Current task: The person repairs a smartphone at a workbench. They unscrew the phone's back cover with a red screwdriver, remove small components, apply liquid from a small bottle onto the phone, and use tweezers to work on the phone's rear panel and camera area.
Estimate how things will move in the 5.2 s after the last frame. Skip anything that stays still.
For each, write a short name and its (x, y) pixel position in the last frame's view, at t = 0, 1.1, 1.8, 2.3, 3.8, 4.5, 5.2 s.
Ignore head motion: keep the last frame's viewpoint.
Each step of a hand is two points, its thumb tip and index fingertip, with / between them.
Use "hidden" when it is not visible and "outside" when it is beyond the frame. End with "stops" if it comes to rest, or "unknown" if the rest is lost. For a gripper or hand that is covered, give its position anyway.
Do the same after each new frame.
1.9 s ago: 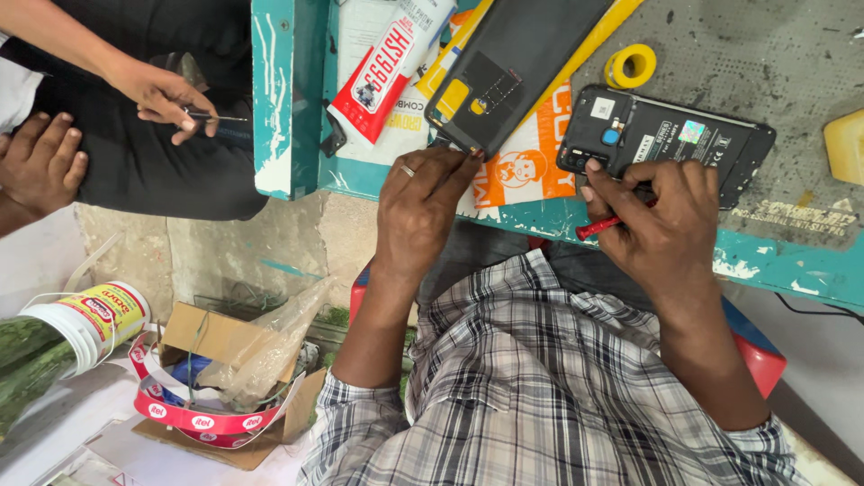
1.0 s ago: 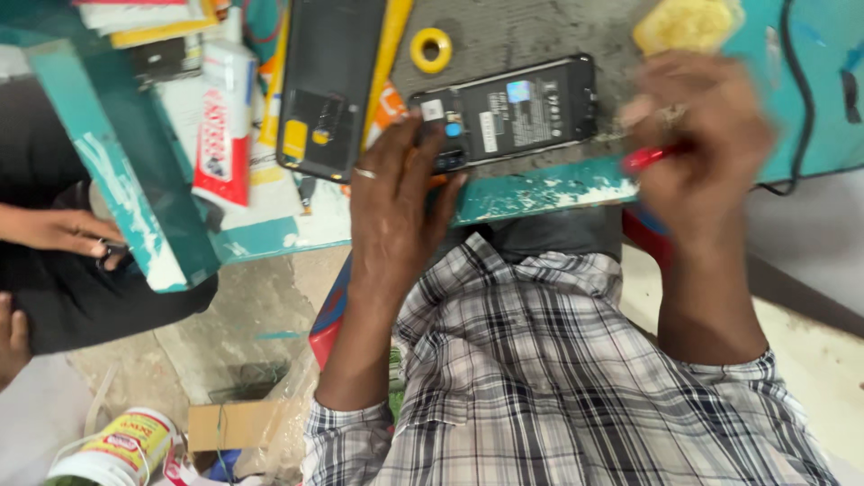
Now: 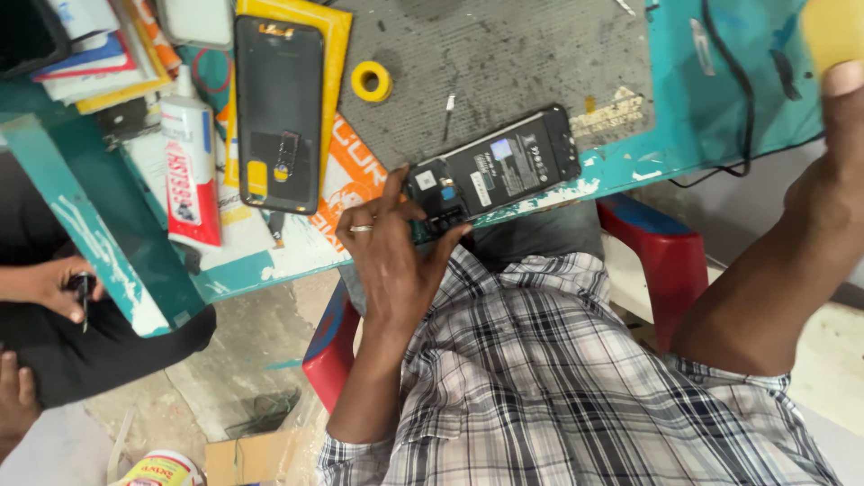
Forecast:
black smartphone with exposed battery: (491, 171) (519, 134) (531, 137) (516, 140) (491, 155) stops
red screwdriver: hidden (576, 175) (586, 173) (580, 179) (538, 199) (629, 66) (702, 94)
black phone back cover: (279, 115) (301, 103) (209, 187) (286, 120) stops
small yellow plastic container: (837, 34) (613, 40) stops
left hand: (465, 227)/(417, 206) (316, 162)/(227, 127) (215, 159)/(172, 169) (272, 164)/(201, 151) (453, 196)/(430, 140) (445, 195)/(417, 139) (448, 203)/(409, 139)
right hand: (771, 104)/(830, 72) (544, 144)/(564, 128) (561, 142)/(575, 126) (546, 141)/(567, 124) (513, 155)/(532, 149) (600, 53)/outside (685, 120)/(694, 96)

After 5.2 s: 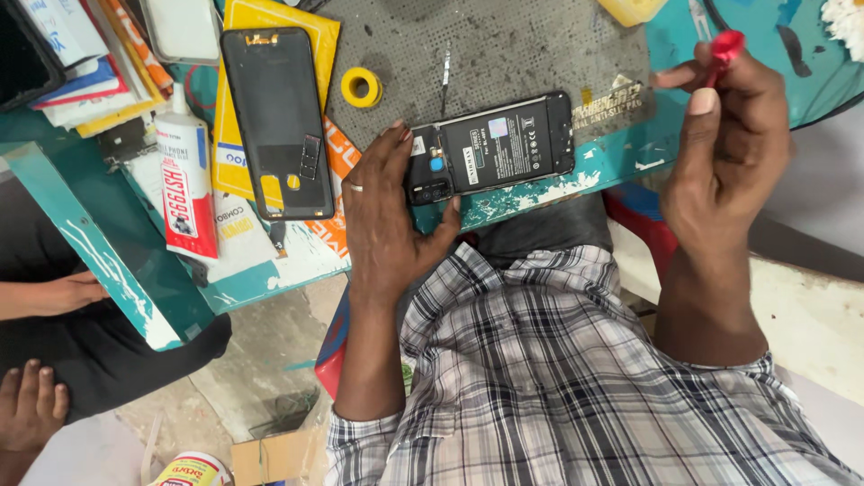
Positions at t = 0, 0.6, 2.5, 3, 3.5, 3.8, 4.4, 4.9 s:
black smartphone with exposed battery: (489, 147) (490, 146) (503, 74) (498, 76) (498, 77) (508, 70) (511, 72) (515, 96)
red screwdriver: (718, 63) (705, 94) hidden hidden hidden (612, 57) (618, 52) (699, 74)
left hand: (451, 198)/(404, 134) (457, 195)/(403, 134) (465, 133)/(444, 96) (443, 148)/(436, 108) (449, 148)/(439, 121) (447, 144)/(443, 136) (457, 140)/(452, 134) (455, 189)/(408, 148)
right hand: (701, 93)/(709, 65) (673, 99)/(752, 77) unknown

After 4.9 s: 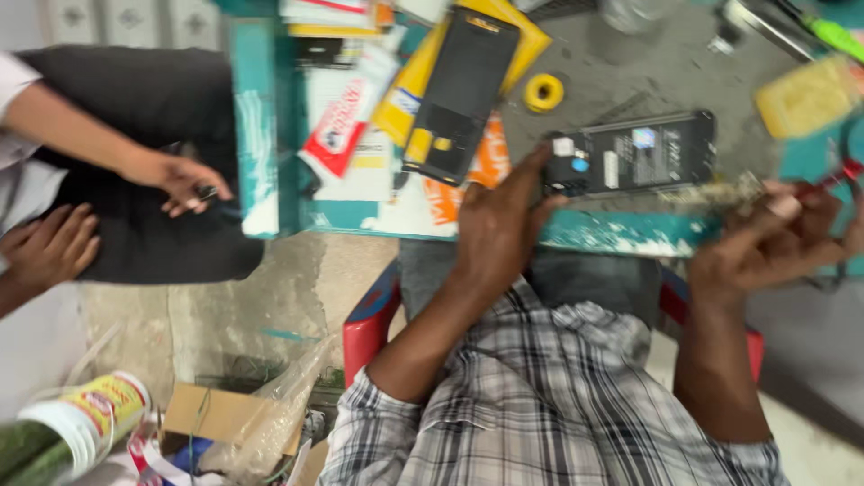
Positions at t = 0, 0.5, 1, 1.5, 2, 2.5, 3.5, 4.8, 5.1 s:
red screwdriver: (818, 186) (770, 149) (765, 149) (765, 148) (763, 149) (784, 159) (792, 170) (786, 171) (780, 170)
left hand: (559, 204)/(540, 152) (568, 210)/(541, 143) (559, 205)/(539, 148) (559, 205)/(540, 151) (560, 200)/(545, 158) (582, 191)/(578, 152) (552, 166)/(570, 150) (541, 163)/(577, 144) (539, 164)/(576, 143)
right hand: (787, 193)/(808, 187) (756, 175)/(747, 152) (751, 170)/(739, 152) (752, 171)/(739, 154) (751, 173)/(735, 160) (762, 176)/(757, 156) (764, 174)/(773, 156) (751, 174)/(764, 158) (745, 172)/(757, 160)

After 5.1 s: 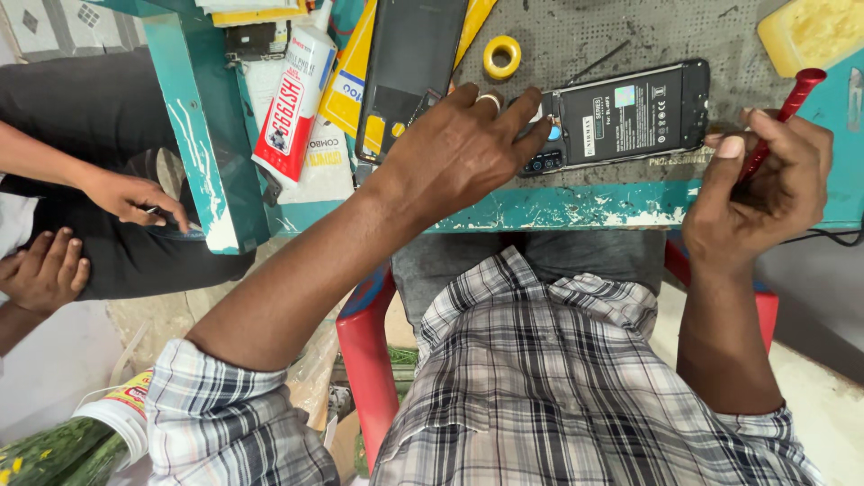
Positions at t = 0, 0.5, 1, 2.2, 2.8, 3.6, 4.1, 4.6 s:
red screwdriver: (779, 124) (601, 90) (568, 78) (562, 82) (541, 79) (579, 56) (577, 56) (577, 85)
left hand: (501, 146)/(541, 116) (497, 157)/(533, 124) (500, 157)/(534, 120) (503, 165)/(537, 128) (509, 183)/(534, 115) (550, 147)/(557, 89) (552, 149)/(556, 91) (525, 164)/(548, 123)
right hand: (738, 129)/(752, 115) (576, 126)/(585, 109) (563, 121)/(560, 99) (551, 121)/(534, 104) (553, 113)/(540, 101) (576, 86)/(564, 68) (572, 100)/(561, 74) (566, 108)/(561, 95)

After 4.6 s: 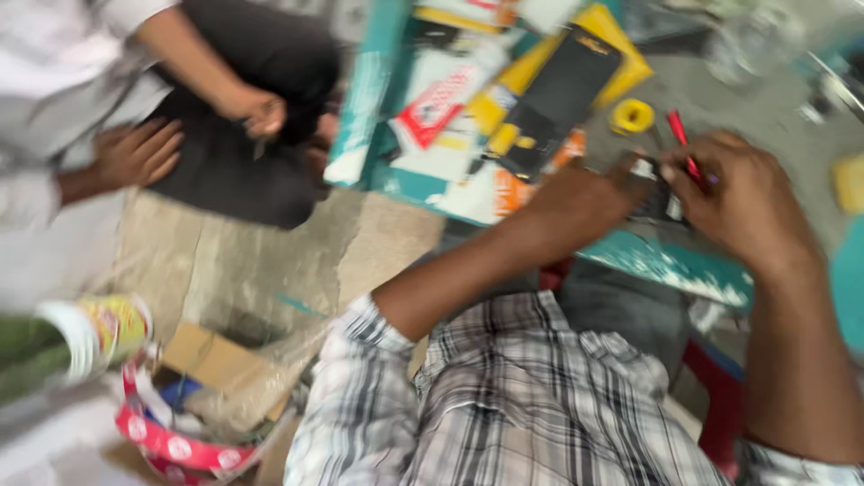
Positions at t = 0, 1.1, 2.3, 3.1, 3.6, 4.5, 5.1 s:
black smartphone with exposed battery: (682, 200) (682, 200) (682, 200) (682, 200) (707, 171) (707, 173) (711, 203)
red screwdriver: (687, 151) (774, 239) (829, 244) (863, 256) (851, 244) (843, 188) (777, 204)
left hand: (611, 205)/(643, 179) (604, 183)/(648, 172) (593, 195)/(633, 166) (636, 207)/(609, 195) (642, 185)/(608, 179) (647, 192)/(613, 179) (633, 213)/(615, 158)
right hand: (671, 167)/(671, 155) (734, 240)/(745, 237) (789, 246)/(794, 238) (832, 263)/(848, 235) (814, 252)/(834, 231) (773, 192)/(817, 177) (746, 226)/(754, 208)

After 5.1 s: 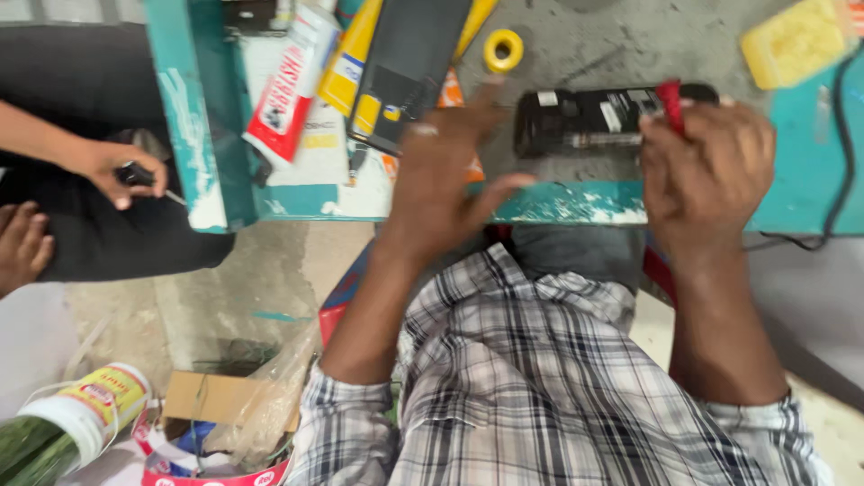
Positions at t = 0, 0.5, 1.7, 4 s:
black smartphone with exposed battery: (616, 119) (642, 105) (611, 126) (620, 122)
red screwdriver: (674, 111) (744, 86) (667, 131) (692, 119)
black phone back cover: (410, 58) (410, 58) (303, 66) hidden
orange and white plastic packet: (450, 115) (450, 115) (450, 115) (333, 98)
left hand: (522, 177)/(485, 120) (321, 216)/(298, 206) (315, 92)/(296, 62) (317, 58)/(308, 81)
right hand: (651, 142)/(651, 124) (698, 155)/(705, 138) (621, 178)/(645, 146) (636, 176)/(666, 138)

